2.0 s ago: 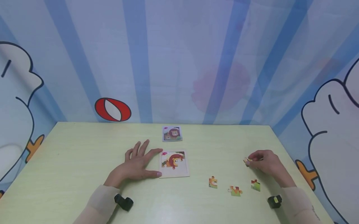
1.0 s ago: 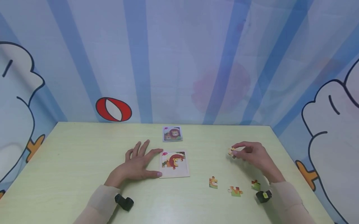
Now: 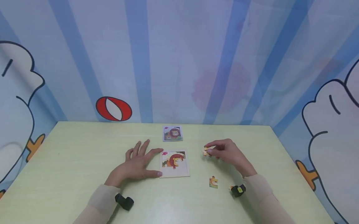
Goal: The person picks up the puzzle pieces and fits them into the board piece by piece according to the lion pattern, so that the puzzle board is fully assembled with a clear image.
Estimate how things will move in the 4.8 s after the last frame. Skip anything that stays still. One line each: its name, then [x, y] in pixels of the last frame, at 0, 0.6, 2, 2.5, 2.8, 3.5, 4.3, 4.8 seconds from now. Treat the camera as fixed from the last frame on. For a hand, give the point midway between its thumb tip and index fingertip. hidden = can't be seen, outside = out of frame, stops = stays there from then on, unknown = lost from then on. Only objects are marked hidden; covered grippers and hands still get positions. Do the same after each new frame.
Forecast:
lion cheek puzzle piece: [206, 152] [190, 156] [183, 162] stops
right hand: [204, 147] [188, 150] [180, 155] [181, 154] [183, 150] [200, 147] [212, 162] [211, 173]

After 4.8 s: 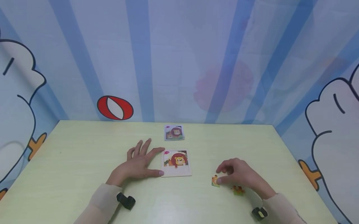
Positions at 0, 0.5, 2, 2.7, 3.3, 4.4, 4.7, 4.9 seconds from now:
orange lion cub puzzle piece: [215, 181] [216, 181] [203, 151] [189, 151] [181, 156] [169, 164] [168, 166] [168, 167]
right hand: [213, 172] [212, 175] [201, 146] [188, 146] [180, 151] [170, 158] [168, 160] [168, 161]

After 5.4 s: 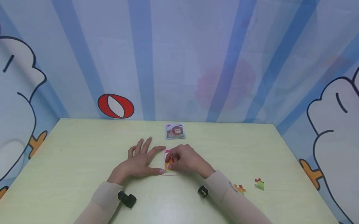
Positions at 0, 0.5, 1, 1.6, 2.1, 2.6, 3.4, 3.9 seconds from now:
right hand: [169, 161] [170, 161] [170, 161] [170, 159] [178, 150] [194, 151] [223, 163] [232, 178]

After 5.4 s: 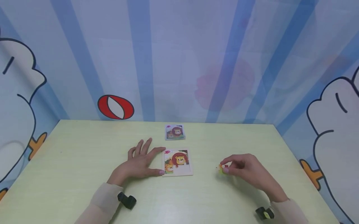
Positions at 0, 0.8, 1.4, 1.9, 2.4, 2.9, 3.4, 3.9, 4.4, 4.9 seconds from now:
orange and green lion body puzzle piece: [223, 169] [202, 158] [185, 162] [178, 167] stops
right hand: [218, 163] [201, 153] [186, 155] [180, 160] [178, 162] [179, 162] [179, 161] [186, 156] [200, 152] [218, 153]

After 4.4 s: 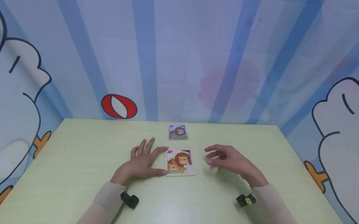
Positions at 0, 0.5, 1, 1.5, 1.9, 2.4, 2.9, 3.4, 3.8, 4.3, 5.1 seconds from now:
green and red corner puzzle piece: [263, 186] [263, 186] [263, 186] [263, 186] [263, 185] [262, 182] [245, 170] [223, 164] [209, 163] [193, 167] [189, 168]
right hand: [203, 153] [221, 153] [239, 160] [252, 169] [253, 176] [254, 174] [238, 163] [218, 157] [204, 156] [189, 159] [185, 160]

